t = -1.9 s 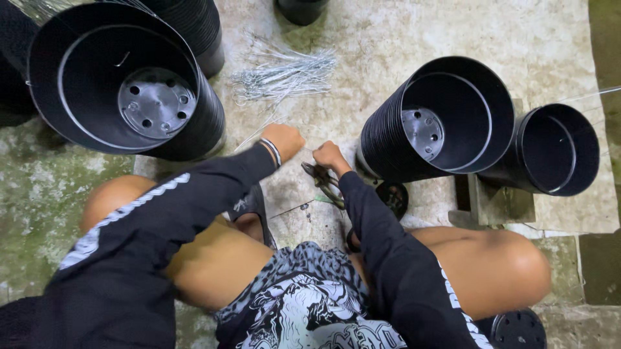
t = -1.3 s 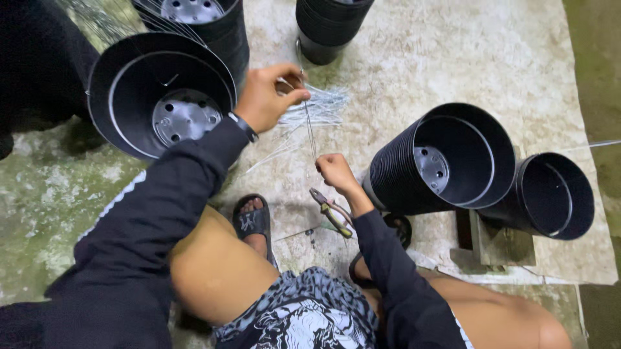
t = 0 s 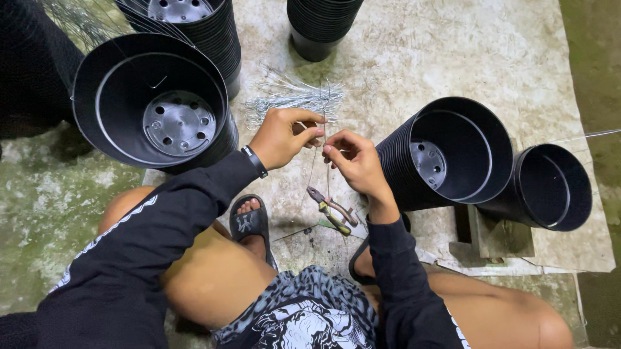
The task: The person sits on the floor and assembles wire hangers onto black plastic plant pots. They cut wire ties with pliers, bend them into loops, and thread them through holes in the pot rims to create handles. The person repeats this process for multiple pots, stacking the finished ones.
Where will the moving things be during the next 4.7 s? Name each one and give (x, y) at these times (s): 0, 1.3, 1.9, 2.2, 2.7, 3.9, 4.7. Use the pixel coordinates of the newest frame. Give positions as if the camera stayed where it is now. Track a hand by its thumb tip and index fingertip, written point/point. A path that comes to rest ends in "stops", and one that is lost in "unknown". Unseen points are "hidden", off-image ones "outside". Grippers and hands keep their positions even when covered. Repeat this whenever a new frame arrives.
three-legged wire hanger: (323, 141) (326, 146) (331, 158) (333, 158) (336, 160) (354, 178) (351, 173)
left hand: (321, 131)/(323, 124) (317, 143)/(310, 141) (328, 164)/(325, 160) (335, 163)/(330, 159) (333, 160)/(326, 159) (351, 179)/(349, 174) (347, 173)/(344, 170)
right hand: (325, 150)/(326, 147) (342, 154)/(345, 156) (333, 150)/(335, 151) (335, 149)/(338, 152) (336, 150)/(337, 151) (359, 187)/(362, 174) (358, 177)/(358, 159)

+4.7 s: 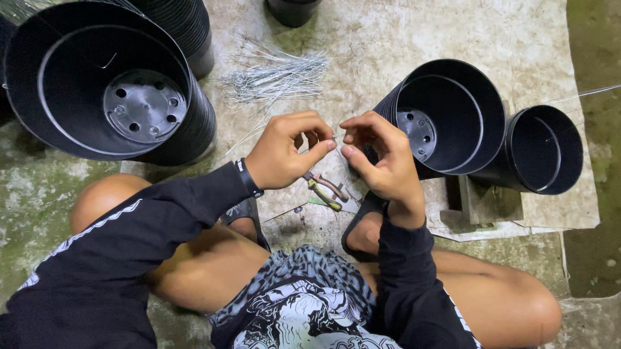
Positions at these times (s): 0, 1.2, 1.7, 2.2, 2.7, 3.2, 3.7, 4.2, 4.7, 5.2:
three-legged wire hanger: (336, 147) (338, 162) (336, 143) (320, 139) (273, 70) (280, 87) (279, 82) (277, 70) (357, 110) (406, 99)
left hand: (331, 147)/(328, 144) (335, 161)/(328, 158) (329, 144)/(328, 139) (325, 126)/(322, 126) (270, 43)/(267, 46) (266, 37)/(264, 42) (266, 35)/(263, 40) (265, 19)/(260, 24) (338, 105)/(346, 85) (319, 89)/(325, 90)
right hand: (343, 151)/(343, 131) (358, 165)/(344, 155) (345, 144)/(343, 120) (335, 148)/(333, 149) (370, 145)/(363, 137) (396, 138)/(396, 137) (398, 137)/(397, 137) (384, 165)/(381, 173) (371, 131)/(367, 107) (411, 84)/(408, 87)

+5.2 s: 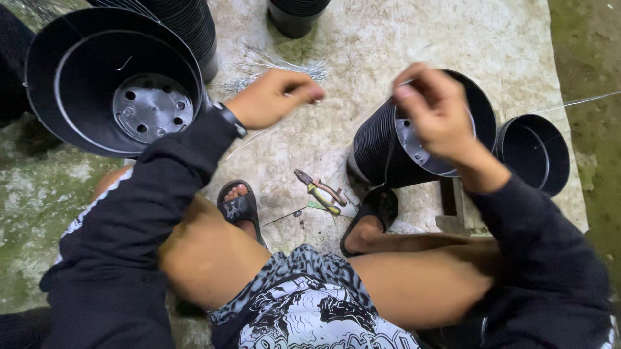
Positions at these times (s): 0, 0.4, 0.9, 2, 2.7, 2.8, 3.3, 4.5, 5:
three-legged wire hanger: (396, 107) (468, 96) (471, 107) (427, 49) (462, 54) (462, 54) (553, 93) (567, 104) outside
black plastic plant pot: (446, 126) (446, 126) (446, 126) (446, 126) (446, 126) (446, 126) (446, 126) (435, 134) (467, 117)
left hand: (316, 96)/(322, 98) (305, 135)/(305, 168) (311, 152)/(295, 163) (299, 106)/(296, 114) (308, 100)/(303, 108) (316, 99)/(311, 108) (497, 342)/(510, 328) (399, 173)/(404, 170) (409, 156)/(415, 157)
right hand: (400, 93)/(398, 96) (510, 75)/(518, 71) (504, 86)/(505, 91) (431, 135)/(423, 127) (445, 190)/(442, 188) (449, 183)/(446, 181) (497, 132)/(494, 130) (525, 122)/(523, 122) (585, 82)/(579, 84)

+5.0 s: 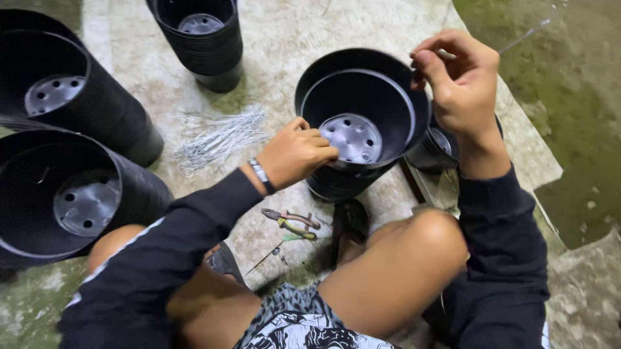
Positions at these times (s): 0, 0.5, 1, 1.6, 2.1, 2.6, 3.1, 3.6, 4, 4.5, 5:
three-legged wire hanger: (456, 34) outside (294, 8) (208, 53) (193, 85) (193, 88) (195, 91) (190, 90) (178, 89) (192, 78) (194, 75)
black plastic plant pot: (361, 111) (231, 188) (204, 205) (203, 205) (215, 198) (231, 189) (230, 187) (227, 190) (221, 198) (211, 200) (198, 209)
left hand: (323, 163)/(328, 162) (185, 271)/(204, 258) (147, 273)/(139, 247) (72, 175)/(92, 151) (150, 163)/(154, 156) (175, 152)/(178, 147) (171, 153)/(175, 148) (170, 154)/(173, 150) (160, 159)/(161, 156) (129, 178)/(132, 174) (120, 187)/(122, 181)
right hand: (419, 53)/(416, 56) (339, 71)/(339, 74) (297, 112)/(297, 112) (304, 137)/(306, 140) (301, 152)/(296, 152) (302, 151)/(299, 151) (301, 146)/(297, 146) (295, 151)/(291, 148) (285, 156)/(281, 153) (280, 143)/(272, 138) (270, 134)/(265, 126)

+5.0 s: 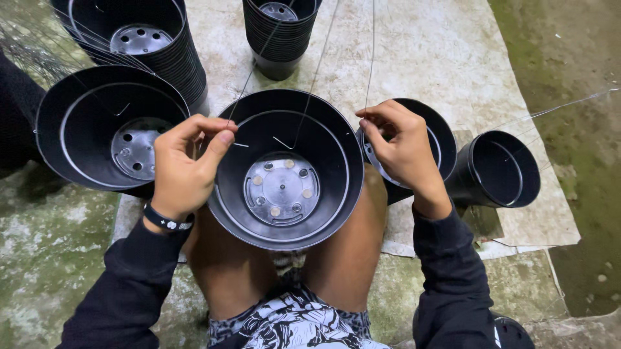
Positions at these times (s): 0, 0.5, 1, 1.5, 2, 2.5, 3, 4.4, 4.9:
three-legged wire hanger: (322, 53) (356, 50) (332, 59) (321, 45) (336, 44) (318, 52) (248, 4) (249, 37) (250, 38)
black plastic plant pot: (284, 171) (285, 169) (271, 174) (271, 173) (274, 172) (267, 172) (285, 158) (300, 176) (298, 172)
left hand: (229, 133)/(232, 128) (242, 134)/(243, 130) (241, 138)/(242, 133) (239, 135)/(239, 130) (236, 132)/(238, 128) (227, 131)/(229, 125) (197, 113)/(200, 107) (264, 156)/(259, 144) (262, 152)/(257, 143)
right hand: (362, 123)/(359, 114) (350, 120)/(350, 116) (319, 142)/(334, 113) (315, 133)/(323, 123) (317, 125)/(329, 117) (320, 126)/(351, 100) (241, 213)/(236, 198) (344, 180)/(349, 164) (338, 182)/(343, 164)

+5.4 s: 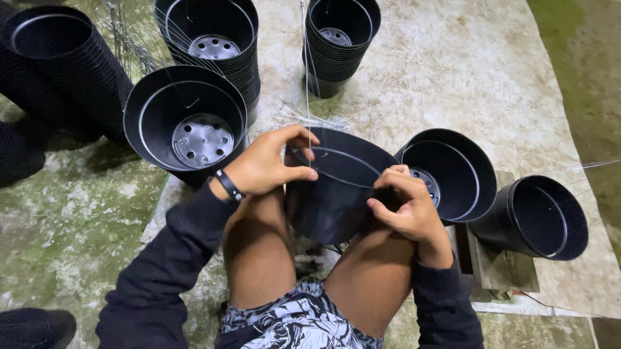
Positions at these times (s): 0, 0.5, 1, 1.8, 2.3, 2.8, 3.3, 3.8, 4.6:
three-legged wire hanger: (307, 63) (341, 74) (327, 78) (326, 88) (337, 91) (345, 96) (332, 101) (309, 93) (313, 87)
black plastic plant pot: (337, 184) (333, 178) (324, 178) (328, 177) (333, 177) (334, 178) (324, 181) (308, 178) (306, 178)
left hand: (315, 177)/(315, 149) (314, 213)/(323, 189) (309, 217)/(317, 194) (306, 207)/(304, 197) (314, 203)/(311, 201) (317, 206)/(314, 203) (310, 199)/(306, 197) (304, 198)/(304, 193) (304, 193)/(299, 190)
right hand: (371, 204)/(378, 190) (375, 123)/(366, 104) (333, 2)/(315, 33) (333, 13)/(320, 40) (352, 10)/(343, 34) (370, 6)/(357, 30) (350, 20)/(333, 27) (308, 173)/(308, 174) (308, 170)/(313, 175)

